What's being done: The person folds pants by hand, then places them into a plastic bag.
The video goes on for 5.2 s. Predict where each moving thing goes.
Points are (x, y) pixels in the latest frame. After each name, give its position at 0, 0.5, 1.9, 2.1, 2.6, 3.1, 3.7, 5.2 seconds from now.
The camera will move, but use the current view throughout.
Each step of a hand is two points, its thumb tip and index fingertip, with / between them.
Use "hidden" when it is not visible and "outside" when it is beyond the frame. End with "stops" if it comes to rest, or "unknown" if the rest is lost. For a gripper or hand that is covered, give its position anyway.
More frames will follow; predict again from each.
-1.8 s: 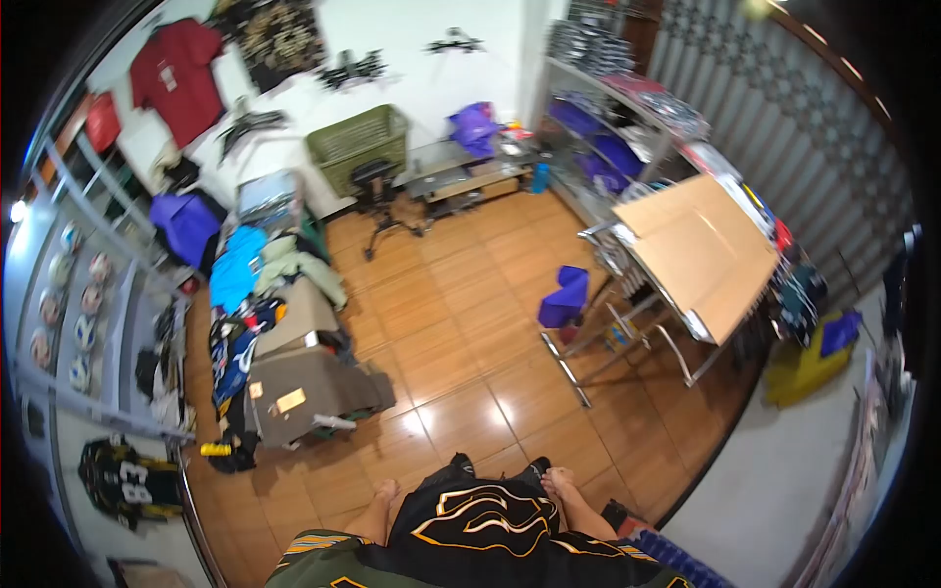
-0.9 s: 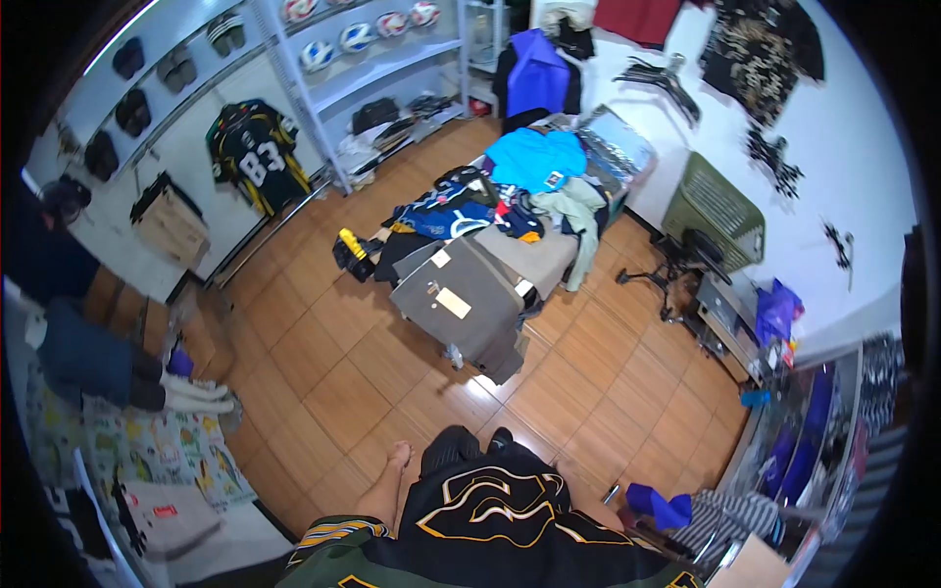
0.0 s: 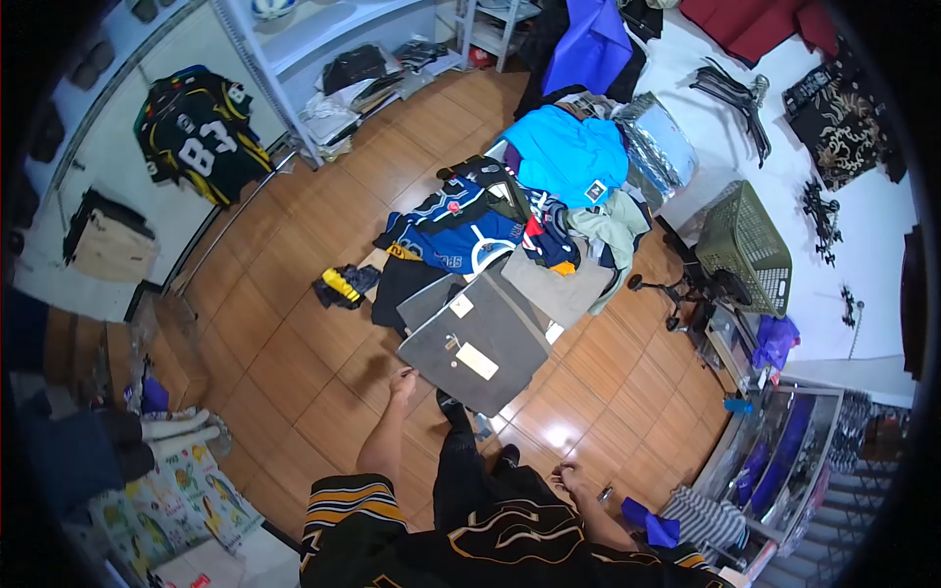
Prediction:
dark gray-brown pants: (478, 347) (479, 350) (592, 436) (598, 469) (666, 538) (723, 566) outside outside
left hand: (416, 369)/(415, 367) (414, 359)/(406, 355) (604, 508)/(599, 505) (645, 537)/(640, 537) (733, 560)/(730, 564) (763, 574)/(762, 576) outside outside
right hand: (556, 468)/(559, 464) (552, 437)/(554, 434) (583, 376)/(559, 339) (586, 436)/(550, 431) (623, 543)/(629, 537) outside outside outside

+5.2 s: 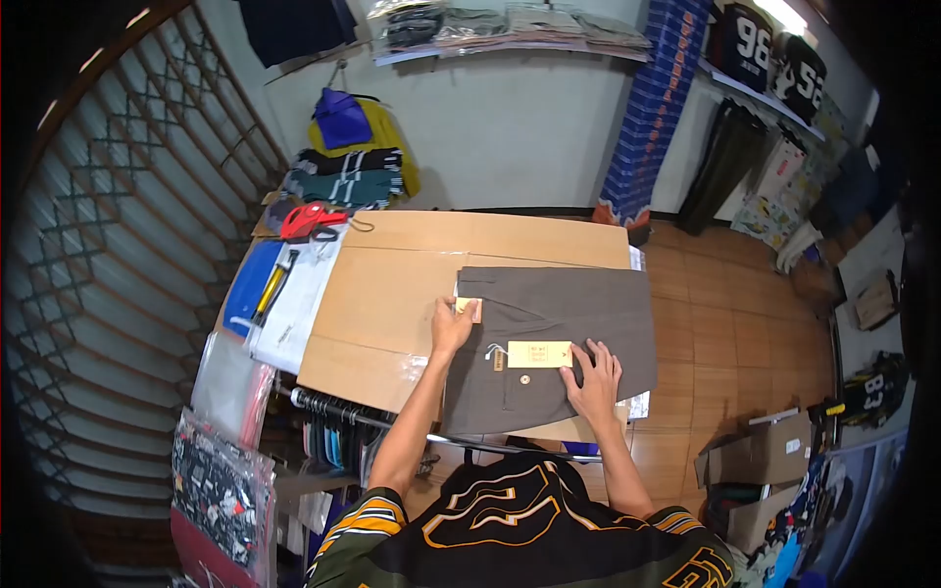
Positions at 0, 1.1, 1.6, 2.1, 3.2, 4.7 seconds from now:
dark gray-brown pants: (551, 338) (496, 326) (464, 323) (451, 322) (439, 313) (430, 308)
left hand: (474, 301)/(452, 300) (395, 288)/(381, 274) (321, 273)/(310, 266) (300, 275)/(300, 273) (296, 275)/(294, 270) (318, 294)/(310, 282)
right hand: (566, 370)/(576, 348) (560, 350)/(578, 336) (524, 350)/(557, 333) unknown

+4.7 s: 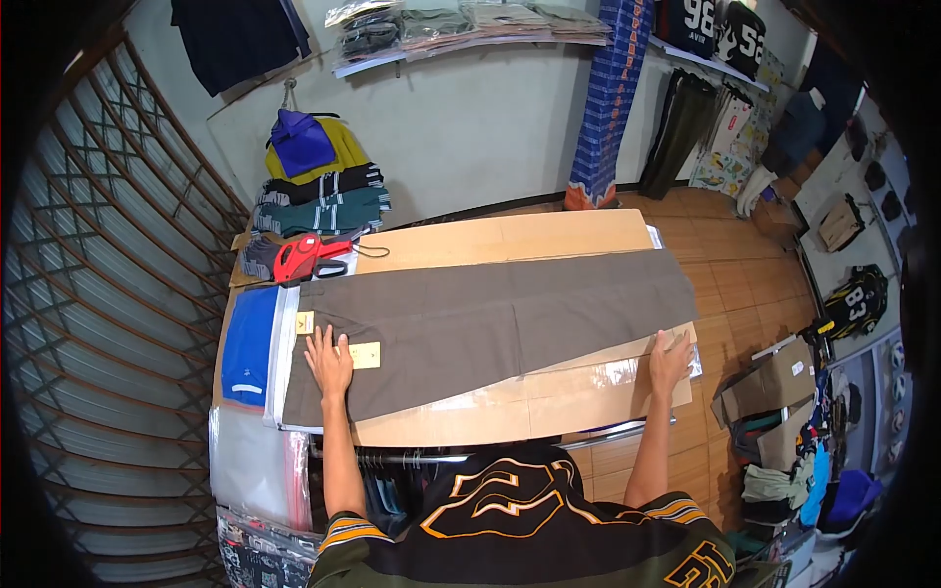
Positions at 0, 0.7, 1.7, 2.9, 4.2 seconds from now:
dark gray-brown pants: (478, 326) (478, 326) (383, 396) (403, 333) (508, 338)
cardboard folding board: (537, 345) (534, 343) (419, 324) (554, 316) (554, 316)
left hand: (344, 338)/(328, 327) (355, 340)/(344, 328) (284, 375)/(286, 368) (312, 328)/(298, 333) (401, 335)/(387, 341)
right hand: (661, 333)/(689, 331) (687, 323)/(704, 334) (473, 390)/(480, 360) (512, 327)/(522, 320) (620, 311)/(626, 314)

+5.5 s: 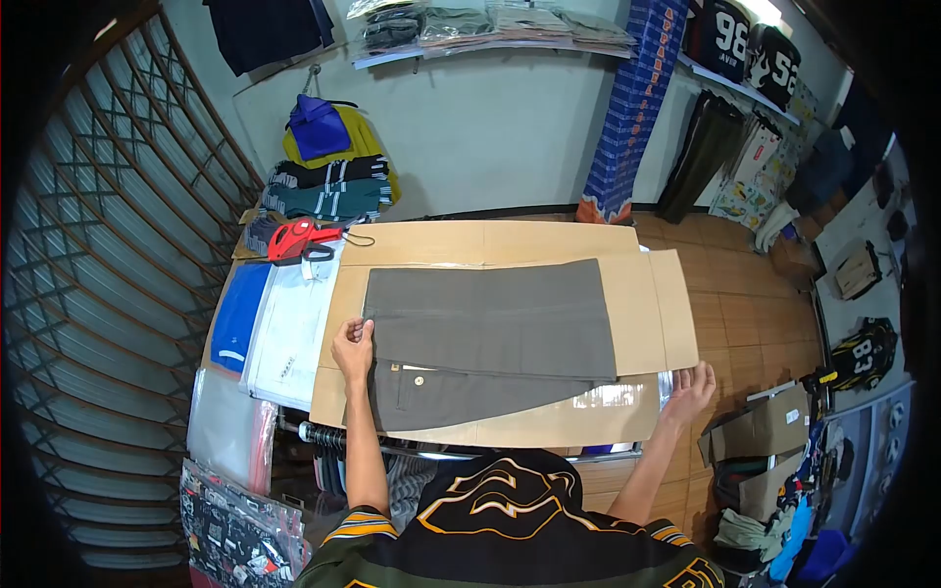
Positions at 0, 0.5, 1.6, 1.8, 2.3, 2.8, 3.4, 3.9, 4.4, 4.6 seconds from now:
dark gray-brown pants: (488, 338) (446, 335) (417, 343) (416, 339) (407, 341) (410, 326) (422, 321) (416, 316) stops
cardboard folding board: (573, 323) (561, 275) (544, 324) stops
left hand: (368, 321)/(361, 320) (359, 326)/(360, 325) (360, 340)/(346, 319) (407, 349)/(380, 323) (425, 346)/(386, 331) (434, 307)/(397, 290) (451, 305)/(423, 280) (408, 354)/(407, 345) (272, 422)/(264, 418) (262, 428)/(248, 426)
right hand: (706, 365)/(704, 361) (537, 371)/(517, 353) (511, 381)/(512, 389) (488, 342)/(490, 336) (425, 301)/(421, 285) (461, 357)/(473, 327) (464, 372)/(479, 341) (453, 336)/(462, 310) (395, 313)/(411, 277) unknown

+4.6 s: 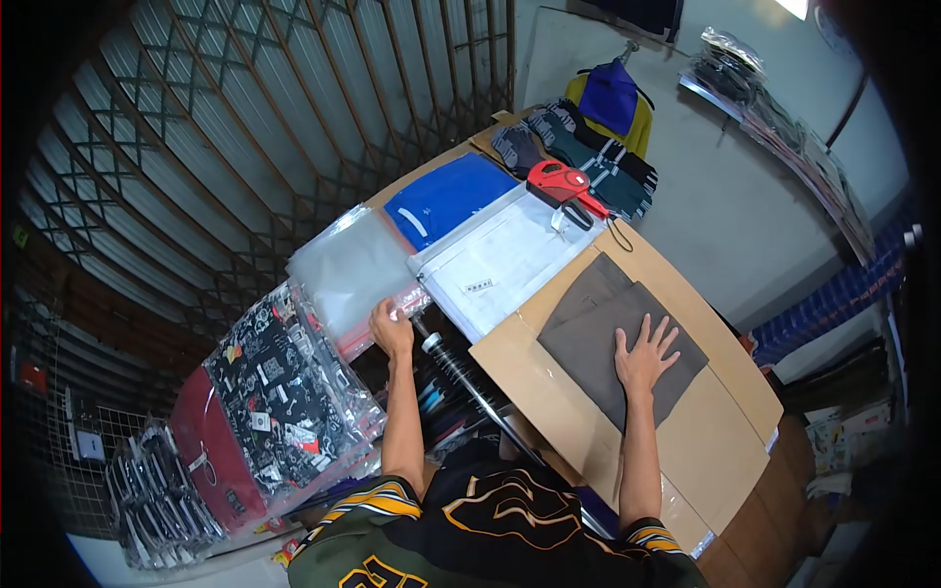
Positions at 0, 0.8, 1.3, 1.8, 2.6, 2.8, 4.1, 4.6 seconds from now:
clear plastic bag: (356, 276) (355, 269) (534, 304) (726, 438) (784, 512) (776, 518) (771, 509) (751, 494)
left hand: (400, 311)/(387, 299) (383, 289)/(380, 287) (556, 323)/(552, 319) (690, 475)/(707, 465) (757, 468)/(759, 469) (765, 467)/(767, 466) (774, 447)/(774, 443) (748, 417)/(749, 413)

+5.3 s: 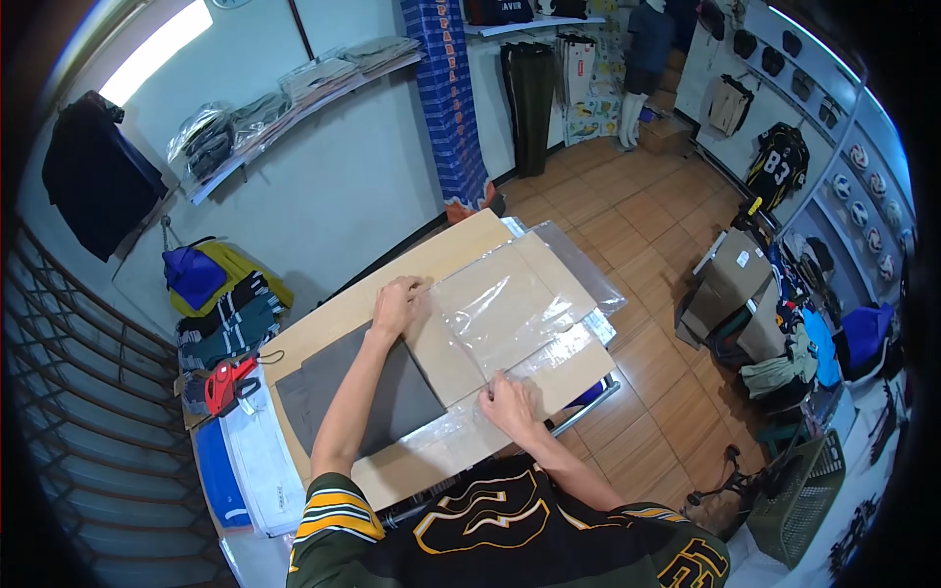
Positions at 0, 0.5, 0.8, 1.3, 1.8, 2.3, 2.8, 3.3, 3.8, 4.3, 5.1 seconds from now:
dark gray-brown pants: (360, 391) (357, 395) (362, 392) (386, 373) (392, 367) (392, 366) (397, 363) (407, 361) (435, 343) (438, 341) (447, 340)
left hand: (418, 295)/(418, 286) (380, 356)/(367, 328) (398, 352)/(389, 324) (435, 332)/(432, 311) (425, 313)/(419, 300) (457, 411)/(440, 366) (466, 393)/(446, 350) (384, 389)/(351, 375) (424, 374)/(394, 359) (434, 377)/(408, 359) (450, 349)/(420, 328)
right hand: (488, 392)/(497, 386) (469, 355)/(475, 347) (457, 333)/(465, 334) (452, 321)/(462, 324) (475, 369)/(478, 360) (484, 390)/(491, 380) (480, 385)/(486, 378) stops

